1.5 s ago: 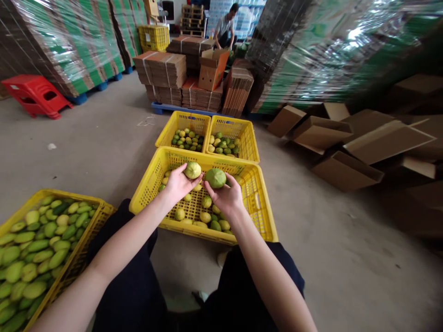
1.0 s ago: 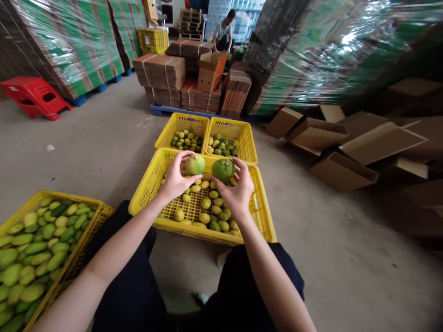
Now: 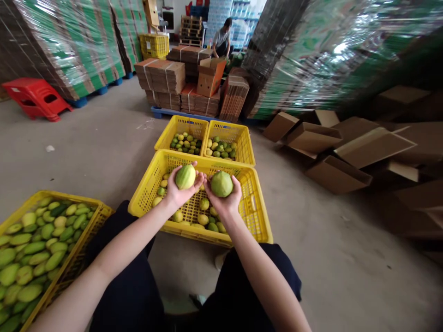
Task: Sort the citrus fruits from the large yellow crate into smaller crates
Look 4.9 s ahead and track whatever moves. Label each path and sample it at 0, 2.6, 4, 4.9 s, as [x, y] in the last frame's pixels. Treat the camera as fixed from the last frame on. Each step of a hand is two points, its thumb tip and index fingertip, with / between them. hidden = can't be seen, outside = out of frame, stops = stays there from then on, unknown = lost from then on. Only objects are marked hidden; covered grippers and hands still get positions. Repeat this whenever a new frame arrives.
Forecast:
large yellow-green lemon: [204, 204] [204, 204] hidden [180, 213]
left hand: [184, 165]/[195, 163] [171, 212]/[171, 216] [180, 215]/[175, 203] [183, 224]/[175, 214]
right hand: [228, 176]/[220, 172] [228, 161]/[222, 163] unknown

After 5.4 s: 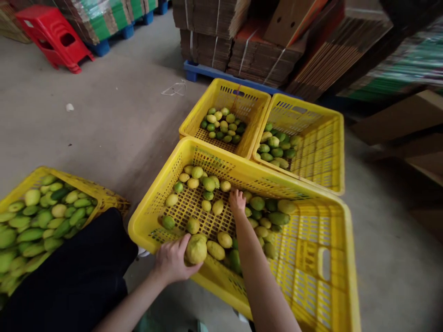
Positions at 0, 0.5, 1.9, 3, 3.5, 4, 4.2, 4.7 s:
large yellow-green lemon: [196, 249] [193, 247] hidden hidden outside outside outside hidden
yellow lemon: [234, 199] [234, 207] outside outside outside [272, 311] [250, 304] [263, 320]
left hand: [198, 261]/[190, 235] [197, 253]/[188, 227] outside/[277, 258] [251, 285]/[309, 331] [263, 272]/[256, 263] [272, 273]/[252, 257] [281, 291]/[249, 245] [282, 329]/[265, 266]
right hand: [232, 199]/[228, 193] [232, 205]/[233, 203] outside/[350, 313] outside [331, 303]/[290, 291] [278, 277]/[262, 243] [272, 255]/[232, 239] outside/[278, 291]

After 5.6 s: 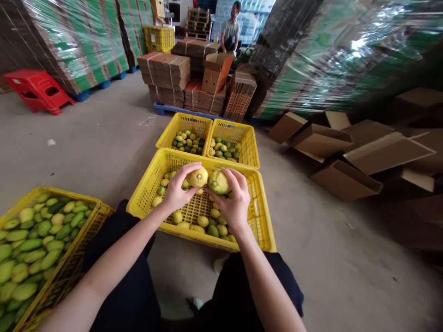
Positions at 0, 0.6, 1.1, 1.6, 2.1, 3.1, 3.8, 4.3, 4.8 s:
large yellow-green lemon: [219, 182] [220, 182] [213, 193] [217, 186] [220, 179] [221, 178] [218, 190] [214, 191] [218, 193]
yellow lemon: [197, 176] [199, 179] [192, 188] [195, 184] [199, 179] [197, 175] [185, 180] [187, 183] [190, 190]
left hand: [201, 185]/[201, 168] [197, 184]/[204, 172] [192, 171]/[201, 189] unknown
right hand: [213, 186]/[220, 169] [213, 187]/[220, 169] [216, 177]/[207, 196] unknown

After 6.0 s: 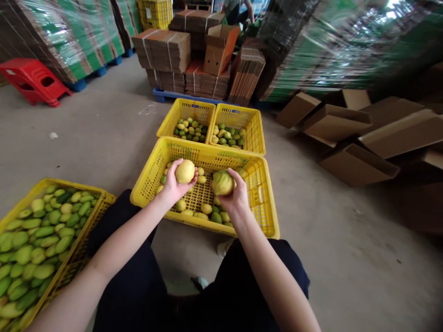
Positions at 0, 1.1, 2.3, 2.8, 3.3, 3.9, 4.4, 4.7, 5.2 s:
large yellow-green lemon: [222, 183] [218, 180] [217, 186] [219, 186] [221, 184] [218, 185] [218, 182] [216, 182] [219, 194]
yellow lemon: [185, 172] [189, 175] [186, 171] [186, 175] [183, 171] [188, 174] [185, 174] [186, 176] [184, 183]
right hand: [227, 169]/[228, 171] [226, 170]/[222, 169] [219, 170]/[217, 172] [221, 174]/[220, 174] [226, 170]/[225, 172] [224, 171]/[219, 171] [222, 172]/[218, 172] [223, 170]/[216, 168] [223, 183]/[213, 180]

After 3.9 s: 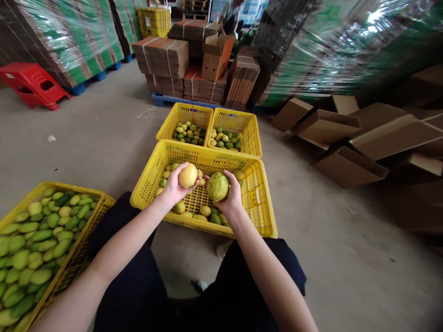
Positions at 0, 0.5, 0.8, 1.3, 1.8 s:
right hand: [222, 172]/[218, 172] [221, 173]/[216, 173] [222, 171]/[215, 170] [222, 183]/[213, 180] [220, 168]/[211, 165]

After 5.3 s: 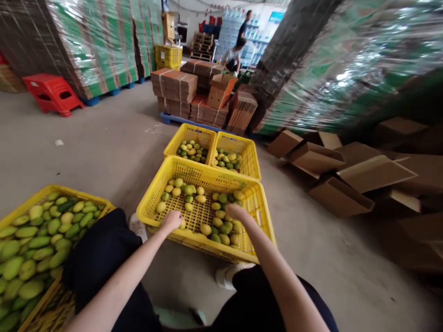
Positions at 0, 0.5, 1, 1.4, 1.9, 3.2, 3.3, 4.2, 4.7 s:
light green lemon: [189, 189] [189, 189] [189, 198] [192, 224] [193, 224] [208, 190] [209, 189] [216, 193] [216, 191]
green lemon: [189, 198] [189, 198] [189, 198] [189, 198] hidden [232, 200] [231, 201] [240, 199] [243, 198]
left hand: [182, 217]/[182, 220] [182, 217]/[183, 217] [188, 218]/[184, 215] [195, 232]/[193, 213] [196, 231]/[191, 215] [219, 200]/[211, 181] [214, 191]/[212, 180] [226, 210]/[219, 182] [226, 209]/[219, 181]
right hand: [233, 190]/[229, 189] [191, 192]/[194, 190] [186, 197]/[189, 195] [188, 218]/[189, 218] [188, 203]/[187, 196] [224, 207]/[235, 194] [223, 206]/[233, 195] [228, 205]/[243, 191] [230, 204]/[249, 189]

